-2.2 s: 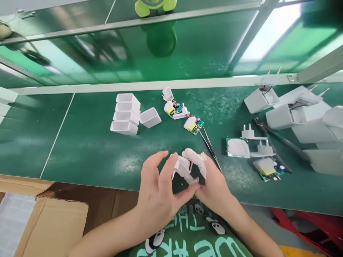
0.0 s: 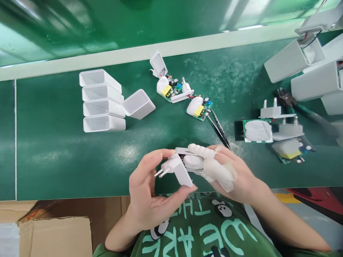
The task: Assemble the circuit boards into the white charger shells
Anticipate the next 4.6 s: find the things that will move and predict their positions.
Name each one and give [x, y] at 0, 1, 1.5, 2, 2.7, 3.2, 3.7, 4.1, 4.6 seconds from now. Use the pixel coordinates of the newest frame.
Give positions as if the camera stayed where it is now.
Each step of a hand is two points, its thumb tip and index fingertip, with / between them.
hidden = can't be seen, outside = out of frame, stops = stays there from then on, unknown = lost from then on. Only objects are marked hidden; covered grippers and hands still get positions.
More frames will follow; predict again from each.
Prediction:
white charger with plug cap: [185, 165] [188, 165] [186, 162] [184, 160] [192, 184] [186, 164] [181, 163] stops
left hand: [192, 188]/[167, 154] [190, 182]/[179, 140] [158, 162]/[137, 137] [148, 161]/[140, 144] [202, 204]/[181, 160] [190, 177]/[182, 147] [179, 178]/[172, 150] [182, 179]/[172, 150] [184, 182]/[173, 152]
right hand: [204, 168]/[201, 176] [200, 169]/[200, 181] [200, 175]/[196, 186] [197, 171]/[194, 183] [203, 177]/[186, 165] [198, 170]/[190, 160] [205, 178]/[202, 160] [205, 188]/[200, 164] [197, 187]/[192, 164]

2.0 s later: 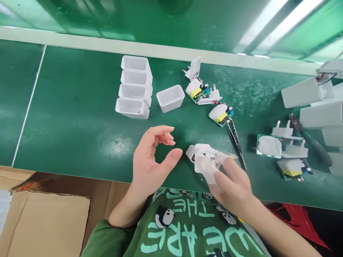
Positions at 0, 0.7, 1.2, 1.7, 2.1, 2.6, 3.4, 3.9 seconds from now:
white charger with plug cap: [201, 157] [221, 170] [203, 160] [200, 158] [199, 159] stops
left hand: [181, 148]/[175, 131] [230, 195]/[233, 147] [209, 172]/[214, 141] [199, 171]/[201, 143] [201, 173]/[201, 143] [203, 176]/[201, 145] [203, 175]/[201, 145] [201, 173]/[199, 144]
right hand: [213, 169]/[210, 179] [239, 169]/[220, 157] [213, 169]/[210, 157] [220, 177]/[221, 159] [220, 185]/[222, 162] [213, 183]/[213, 161] [216, 187]/[213, 166] [206, 183]/[208, 167]

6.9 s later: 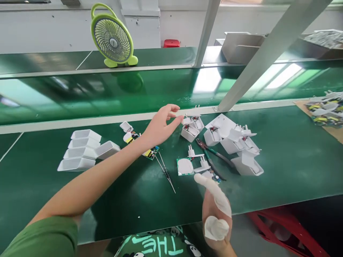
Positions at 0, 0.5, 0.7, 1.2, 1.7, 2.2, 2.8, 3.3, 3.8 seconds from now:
white charger shell: [108, 150] [108, 150] [108, 150] [108, 150] [108, 150] [108, 150] [114, 162] [115, 160] [123, 163]
left hand: [183, 120]/[181, 117] [163, 205]/[166, 196] [156, 207]/[163, 201] [156, 218]/[150, 210] [150, 196]/[149, 192] [138, 190]/[142, 183] [119, 165]/[124, 152] [125, 164]/[112, 146] [129, 174]/[125, 155]
right hand: [207, 228]/[209, 185] [162, 233]/[162, 179] [157, 237]/[158, 183] [149, 232]/[146, 183] [149, 227]/[147, 195] [150, 213]/[149, 190] [156, 156]/[155, 150] [157, 155]/[155, 149] [160, 152]/[155, 142]

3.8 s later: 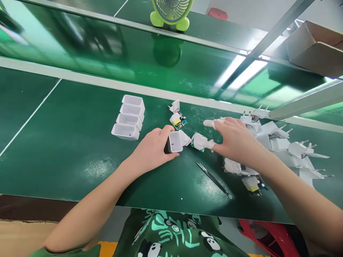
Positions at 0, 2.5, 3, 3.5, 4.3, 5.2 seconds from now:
circuit board with plug cap: [200, 142] [217, 168] [217, 168] [214, 167] [196, 158] [198, 155]
white charger shell: [174, 142] [195, 166] [194, 167] [194, 165] [192, 157] [194, 154]
left hand: [177, 154]/[175, 135] [197, 177]/[205, 151] [197, 178]/[205, 151] [197, 177]/[206, 151] [191, 158]/[191, 140] [191, 160]/[200, 160]
right hand: [213, 142]/[207, 129] [217, 184]/[225, 151] [215, 183]/[225, 151] [211, 183]/[217, 151] [195, 163]/[196, 146] [199, 160]/[197, 153]

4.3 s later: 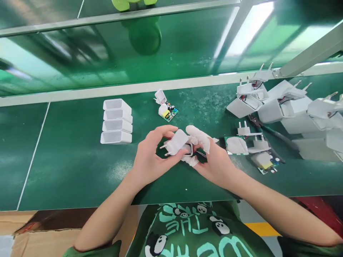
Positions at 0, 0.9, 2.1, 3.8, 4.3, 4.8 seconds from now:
white charger shell: [184, 148] [186, 145] [180, 146] [177, 146] [176, 146] [184, 149]
left hand: [183, 150]/[177, 131] [183, 152]/[190, 151] [97, 142]/[116, 125] [145, 150]/[148, 129] [152, 161]/[148, 131] [190, 175]/[179, 132]
right hand: [190, 153]/[184, 137] [194, 150]/[189, 144] [197, 158]/[196, 168] [189, 159]/[185, 166] [186, 156]/[179, 154] [189, 146]/[183, 140]

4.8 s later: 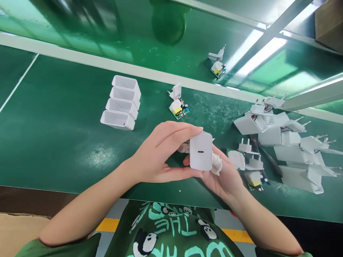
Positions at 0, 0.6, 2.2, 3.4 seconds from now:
white charger shell: [201, 151] [188, 150] [209, 162] [243, 135]
circuit board with plug cap: [218, 69] [218, 69] [218, 69] [121, 19]
left hand: [202, 180]/[211, 134] [199, 178]/[198, 134] [189, 192]/[196, 157] [138, 4]/[131, 8]
right hand: [204, 149]/[196, 142] [199, 163]/[200, 151] [206, 169]/[217, 155] [248, 143]/[259, 129]

